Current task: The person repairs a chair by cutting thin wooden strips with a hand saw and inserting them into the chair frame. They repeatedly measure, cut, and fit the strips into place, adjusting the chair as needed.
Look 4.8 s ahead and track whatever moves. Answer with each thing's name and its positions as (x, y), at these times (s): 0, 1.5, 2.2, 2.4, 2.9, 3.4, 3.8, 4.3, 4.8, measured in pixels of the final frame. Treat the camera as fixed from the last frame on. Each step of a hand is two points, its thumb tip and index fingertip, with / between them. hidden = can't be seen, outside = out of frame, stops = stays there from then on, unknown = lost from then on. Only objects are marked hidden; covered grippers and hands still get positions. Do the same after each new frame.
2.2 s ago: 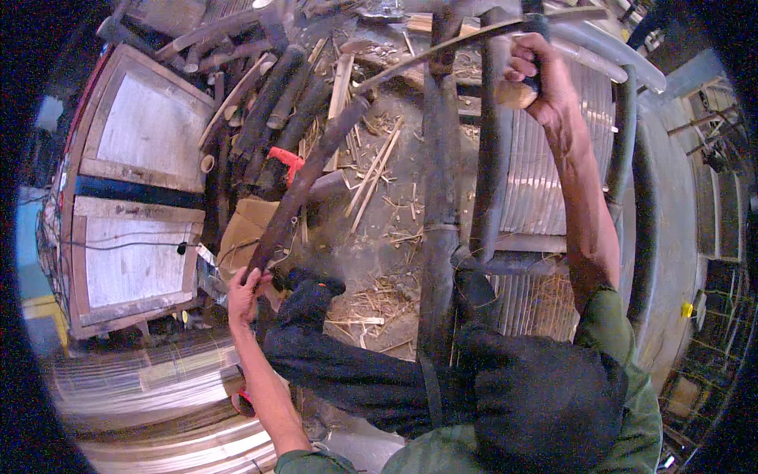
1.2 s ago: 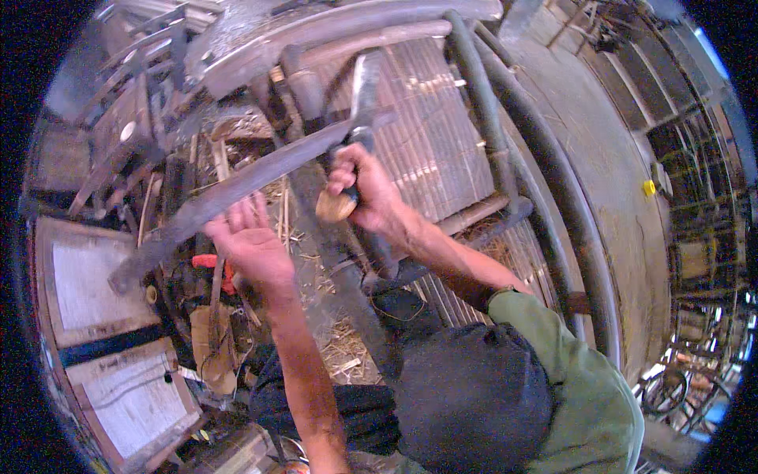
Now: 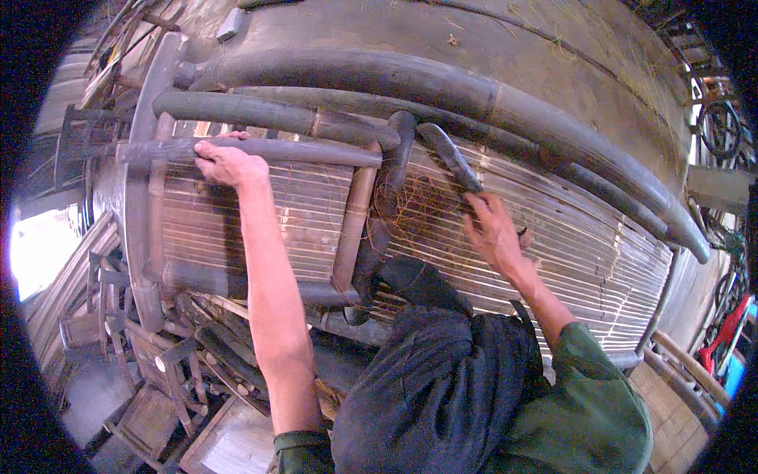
dark bamboo strip: (255, 150) (250, 125) (252, 127) (249, 127) (160, 402) (318, 471) (403, 451) (420, 421) (509, 357)
left hand: (196, 144)/(209, 137) (169, 114)/(180, 108) (165, 120)/(184, 105) (161, 121)/(182, 106) (99, 418)/(102, 400) (311, 471)/(319, 462) (393, 454)/(401, 443) (408, 428)/(416, 416) (459, 360)/(453, 361)
right hand: (468, 220)/(471, 195) (371, 198)/(376, 157) (371, 199)/(378, 158) (370, 196)/(375, 157) (401, 243)/(380, 230) (296, 296)/(289, 294) (363, 358)/(367, 355) (311, 421)/(307, 417) (327, 396)/(324, 394)

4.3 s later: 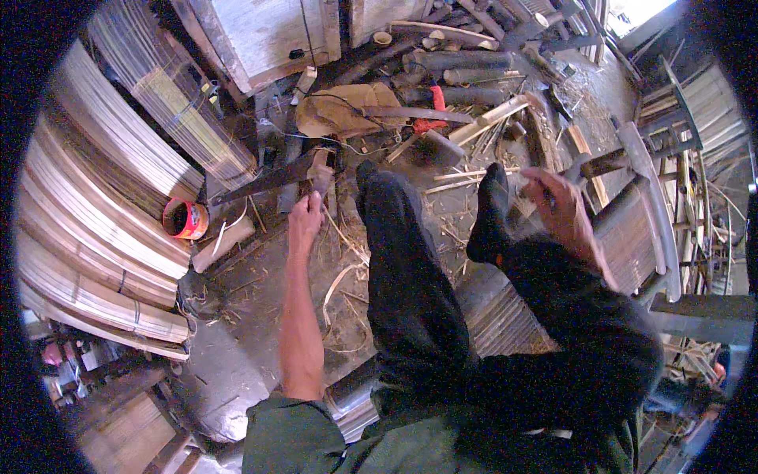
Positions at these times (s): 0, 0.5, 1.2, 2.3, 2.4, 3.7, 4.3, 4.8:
dark bamboo strip: (310, 207) (317, 344) (330, 376) (334, 373) (329, 362) (279, 185) (289, 207) (437, 184)
hand saw with wooden handle: (278, 178) (278, 178) (285, 191) (307, 176) (318, 152) (552, 174) (646, 221) (723, 290)
left hand: (317, 191)/(315, 205) (340, 287)/(336, 277) (354, 310)/(353, 319) (359, 306)/(356, 311) (356, 299)/(353, 302) (331, 131)/(319, 131) (382, 126)/(359, 130) (531, 207)/(516, 205)
right hand: (533, 184)/(526, 174) (420, 135)/(421, 133) (338, 185)/(333, 171) (345, 177)/(344, 166) (357, 155)/(358, 145) (560, 271)/(559, 275) (612, 274)/(607, 280) (731, 344)/(725, 333)

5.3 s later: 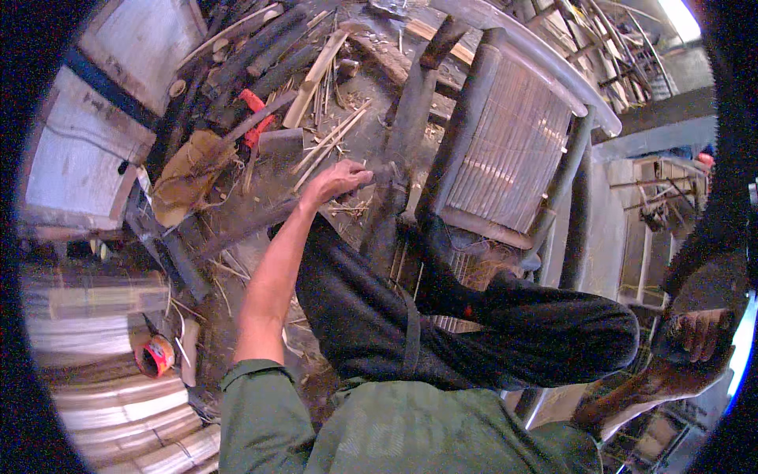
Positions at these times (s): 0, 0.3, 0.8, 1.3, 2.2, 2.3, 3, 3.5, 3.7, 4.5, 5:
dark bamboo strip: (284, 211) (281, 211) (284, 214) (284, 215) (285, 238) stops
hand saw with wooden handle: (722, 219) (637, 197) (554, 202) (505, 206) (404, 205) (406, 207) (425, 248) (424, 242) (406, 206) (414, 224) (401, 195)
left hand: (370, 176)/(361, 183) (373, 176)/(365, 179) (378, 187)/(363, 193) (375, 186)/(362, 189) (362, 197)/(357, 192) (362, 197)/(356, 194) (371, 201)/(359, 202) (366, 214)/(355, 203) (362, 207)/(355, 200) (367, 214)/(354, 209) (365, 211)/(357, 204)
right hand: (729, 342)/(723, 333) (671, 339)/(657, 319) (607, 328)/(573, 299) (566, 314)/(544, 285) (431, 266)/(432, 243) (432, 266)/(433, 243) (466, 311)/(465, 285) (463, 310)/(464, 281) (437, 261)/(439, 235) (450, 281)/(451, 257) (434, 252)/(432, 233)

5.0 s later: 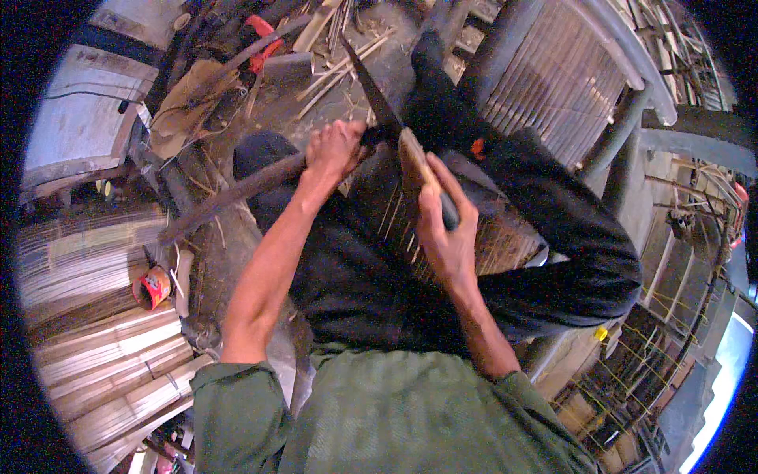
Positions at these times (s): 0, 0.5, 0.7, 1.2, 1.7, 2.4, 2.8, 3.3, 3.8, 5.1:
dark bamboo strip: (270, 177) (269, 178) (265, 184) (268, 175) (257, 172) (220, 183) (218, 186) (214, 195) (175, 236) (135, 366)
hand saw with wooden handle: (397, 130) (395, 134) (412, 192) (398, 144) (392, 140) (371, 190) (344, 172) (330, 133) (303, 103) (183, 261)
left hand: (362, 145)/(353, 137) (358, 143)/(352, 137) (363, 150)/(350, 142) (365, 150)/(353, 139) (344, 116)/(338, 110) (286, 107)/(282, 103) (291, 114)/(286, 112) (284, 117)/(271, 109) (245, 155)/(229, 146) (104, 424)/(100, 400)
right hand: (428, 206)/(432, 181) (430, 218)/(436, 188) (453, 264)/(455, 233) (439, 238)/(445, 205) (433, 231)/(441, 194) (440, 290)/(440, 242) (401, 256)/(398, 211) (364, 188)/(367, 157) (309, 134)/(307, 97) (215, 297)/(199, 288)

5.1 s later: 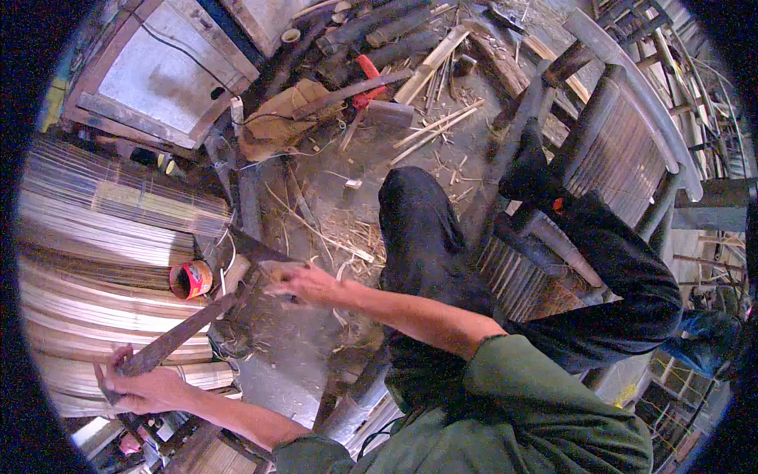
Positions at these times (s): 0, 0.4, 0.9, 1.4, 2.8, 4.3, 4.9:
dark bamboo strip: (175, 338) (208, 242) (334, 65) (389, 64) (381, 183) stops
machete knife: hidden hidden hidden (549, 335) (542, 221) (489, 211) (496, 211)
hand saw with wooden handle: (263, 256) (303, 301) stops
left hand: (104, 379)/(109, 352) (106, 335)/(102, 312) (246, 62)/(216, 65) (299, 21)/(281, 14) (269, 137)/(273, 139) (295, 140)/(295, 133) (296, 144)/(295, 133)
right hand: (286, 302)/(272, 289) (345, 284)/(338, 265) (658, 353)/(651, 347) (559, 345)/(559, 351) (542, 255)/(552, 229) (509, 250)/(515, 233) (510, 254)/(517, 240)

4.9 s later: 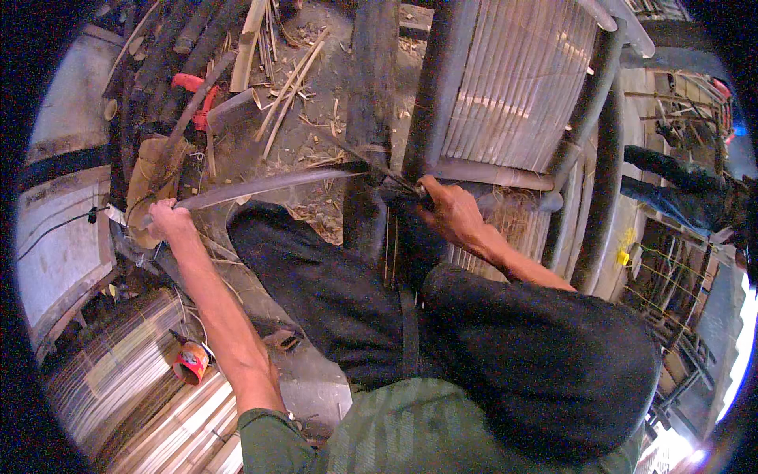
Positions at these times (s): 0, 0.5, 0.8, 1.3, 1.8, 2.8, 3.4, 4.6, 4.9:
dark bamboo strip: (267, 182) (261, 186) (262, 184) (266, 185) (265, 186) (259, 185) (162, 196) (255, 183) (256, 181)
machete knife: (381, 169) (343, 183) (343, 182) (370, 178) (371, 171) (353, 176) (340, 132) (257, 152) (252, 153)
left hand: (172, 211)/(165, 201) (165, 209)/(160, 204) (156, 203)/(155, 204) (155, 202)/(159, 210) (152, 203)/(156, 209) (147, 205)/(150, 211) (73, 211)/(68, 205) (271, 164)/(267, 159) (267, 166)/(265, 161)
right hand: (421, 211)/(422, 192) (409, 218)/(411, 196) (406, 218)/(410, 196) (415, 213)/(416, 195) (416, 208)/(419, 190) (407, 213)/(411, 193) (373, 192)/(374, 157) (295, 187)/(291, 170) (294, 194)/(290, 171)

